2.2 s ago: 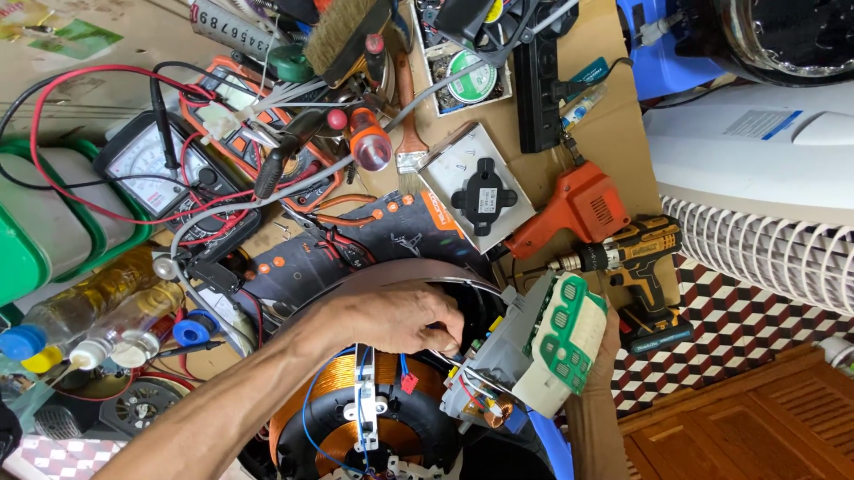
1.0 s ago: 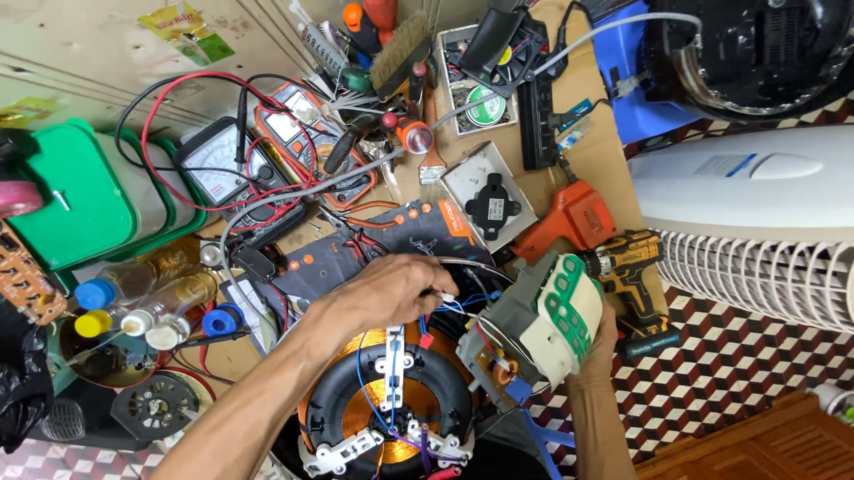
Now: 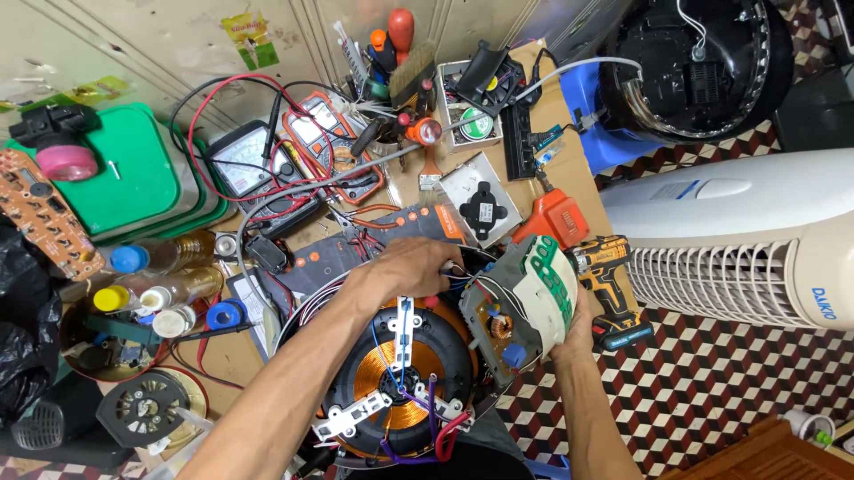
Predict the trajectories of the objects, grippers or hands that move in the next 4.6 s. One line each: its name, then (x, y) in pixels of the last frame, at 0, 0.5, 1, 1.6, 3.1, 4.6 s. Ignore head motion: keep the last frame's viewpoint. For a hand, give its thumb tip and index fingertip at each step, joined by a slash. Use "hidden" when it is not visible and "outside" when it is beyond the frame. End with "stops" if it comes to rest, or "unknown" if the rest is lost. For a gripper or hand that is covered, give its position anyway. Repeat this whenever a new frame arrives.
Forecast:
gray control board assembly with green and white panel: (520, 307) (514, 312) (516, 310) (516, 310) (504, 312) (509, 328)
left hand: (448, 285)/(461, 269) (384, 248)/(393, 239) (314, 300)/(327, 292) (305, 329)/(311, 308) (246, 430)/(219, 401) (288, 423)/(280, 407)
right hand: (577, 280)/(553, 271) (575, 279)/(546, 272) (597, 264)/(597, 252) (576, 322)/(572, 307) (495, 301)/(500, 284) (503, 315)/(505, 305)

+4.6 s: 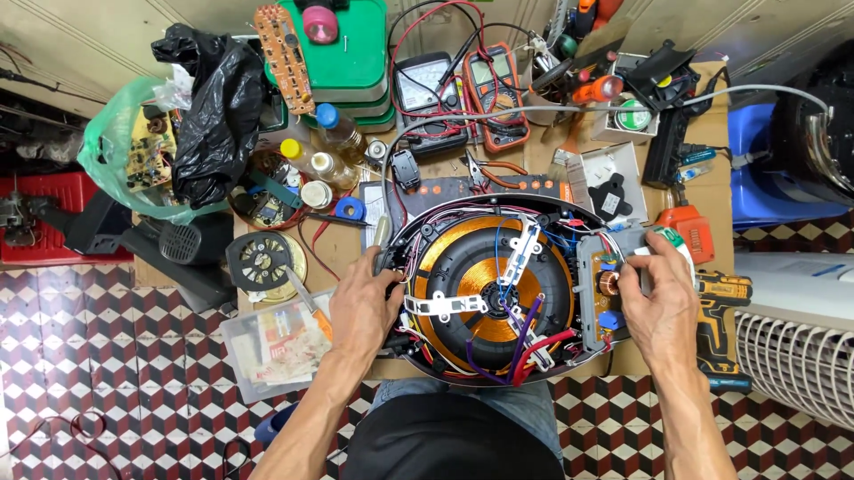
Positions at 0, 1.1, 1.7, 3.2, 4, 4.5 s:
left hand: (399, 292)/(398, 277) (396, 264)/(392, 240) (406, 263)/(390, 241) (395, 300)/(398, 269) (409, 361)/(400, 325) (403, 345)/(401, 328)

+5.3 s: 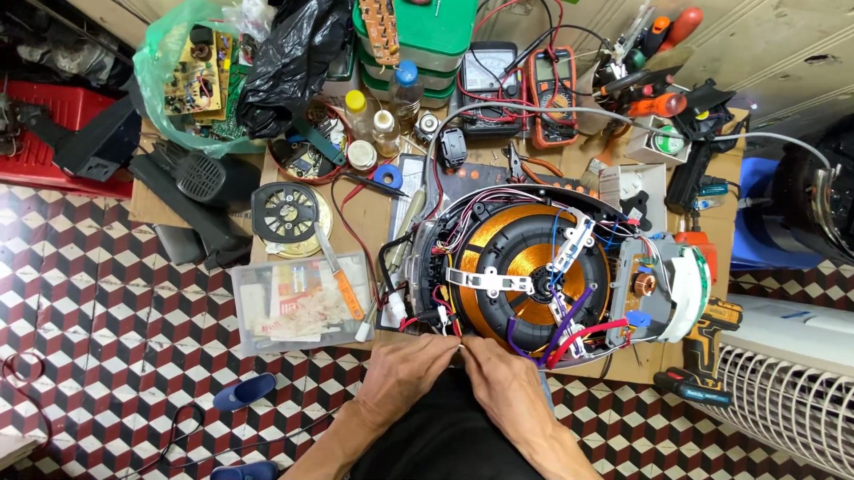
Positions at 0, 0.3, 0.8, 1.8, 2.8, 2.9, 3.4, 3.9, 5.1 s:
thin white wire with connector: (456, 345) (475, 330) (463, 343) (468, 329) (512, 370) (509, 375) (505, 366) (560, 387) (590, 385)
left hand: (450, 353)/(453, 338) (431, 311)/(432, 293) (439, 295)/(440, 293) (433, 293)/(428, 293) (477, 348)/(484, 333) (480, 365)/(497, 342) (534, 391)/(531, 376) (554, 394)/(552, 382) (603, 401)/(595, 392)
right hand: (466, 359)/(463, 340) (489, 346)/(492, 340) (476, 363)/(480, 362) (478, 346)/(484, 334) (541, 409)/(541, 398) (532, 416)/(529, 403) (562, 448)/(553, 415) (607, 455)/(596, 430) (629, 351)/(623, 345)

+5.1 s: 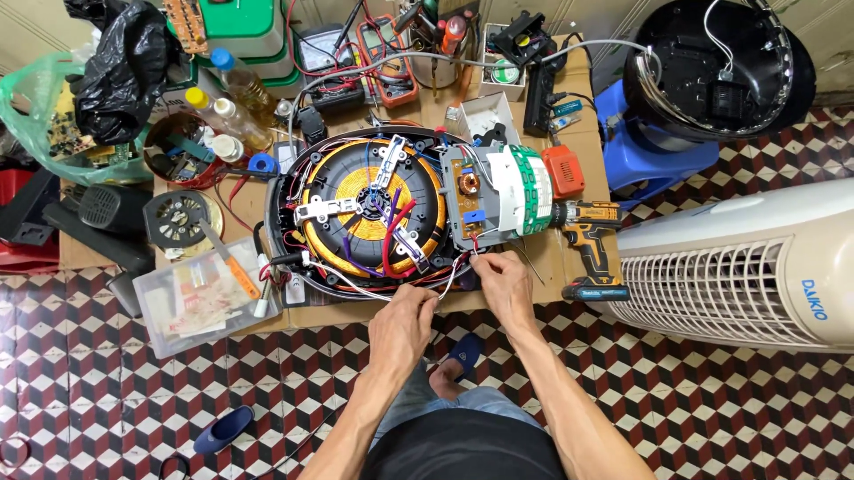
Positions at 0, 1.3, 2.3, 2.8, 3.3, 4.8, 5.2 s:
thin white wire with connector: (438, 296) (460, 295) (461, 279) stops
left hand: (433, 300)/(432, 297) (479, 275)/(482, 273) (468, 273)/(477, 274) stops
right hand: (475, 260)/(479, 259) (486, 281)/(485, 281) (485, 276)/(483, 275) (483, 280)/(483, 278) (489, 274)/(485, 278) (484, 260)/(483, 268) (484, 261)/(482, 268)

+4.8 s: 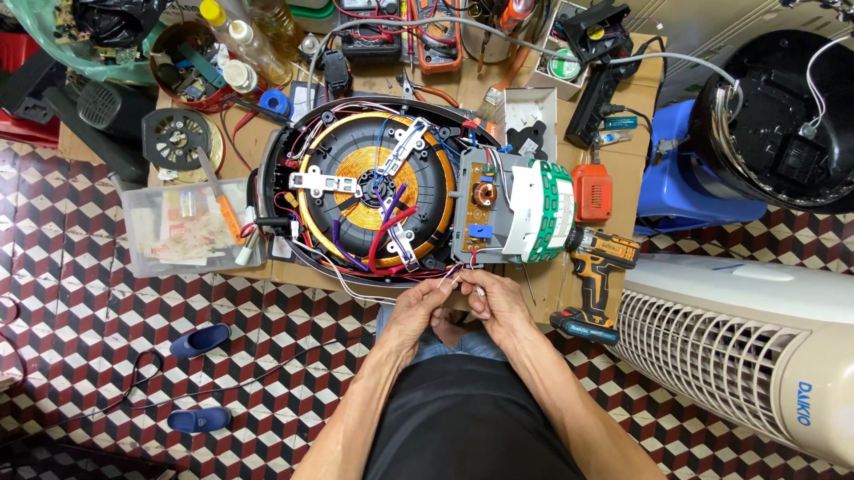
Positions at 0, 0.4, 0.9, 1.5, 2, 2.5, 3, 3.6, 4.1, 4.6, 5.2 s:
left hand: (448, 284)/(456, 289) (448, 286)/(455, 287) (446, 283)/(452, 293) (447, 282)/(453, 281) (447, 283)/(453, 279) (449, 285)/(455, 282) (450, 284)/(458, 283) (447, 282)/(455, 283) (448, 283)/(456, 285) (444, 287)/(450, 284) (443, 283)/(437, 270)
right hand: (467, 273)/(464, 280) (467, 274)/(463, 280) (465, 274)/(465, 283) (466, 275)/(466, 283) (466, 272)/(465, 280) (466, 273)/(466, 285) (466, 273)/(467, 286) (463, 277)/(463, 286) (464, 277)/(462, 286) (466, 285)/(459, 280) (536, 211)/(572, 192)

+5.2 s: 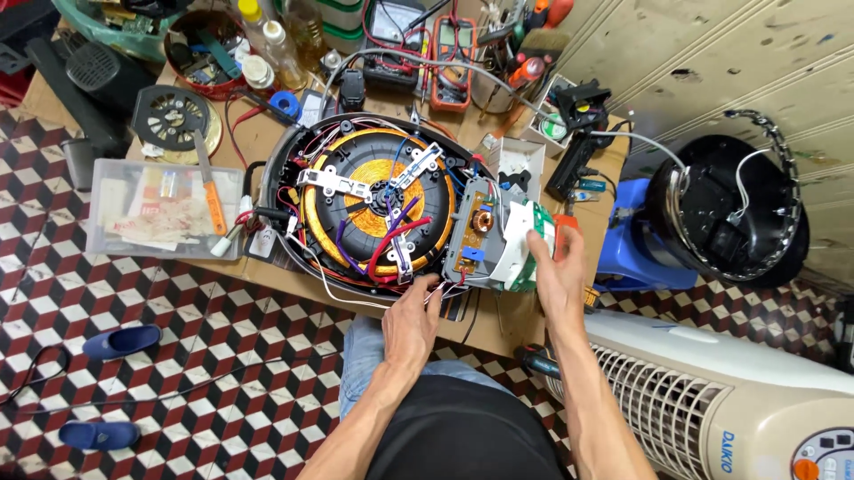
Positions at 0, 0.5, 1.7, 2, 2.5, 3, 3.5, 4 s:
gray control board assembly with green and white panel: (498, 236) (499, 237) (498, 246) (493, 254) (494, 258) (489, 252) (489, 259) (495, 257)
left hand: (438, 292)/(433, 278) (440, 291)/(446, 279) (444, 300)/(456, 281) (438, 311)/(446, 290) (435, 318)/(437, 297) (458, 235)/(458, 239) (452, 161)/(462, 157) (464, 177)/(471, 182)
right hand: (533, 235)/(563, 225) (522, 237)/(553, 227) (546, 244)/(544, 234) (538, 245)/(545, 228) (526, 246)/(558, 225) (518, 248)/(558, 225) (518, 252)/(556, 231) (528, 244)/(561, 228)

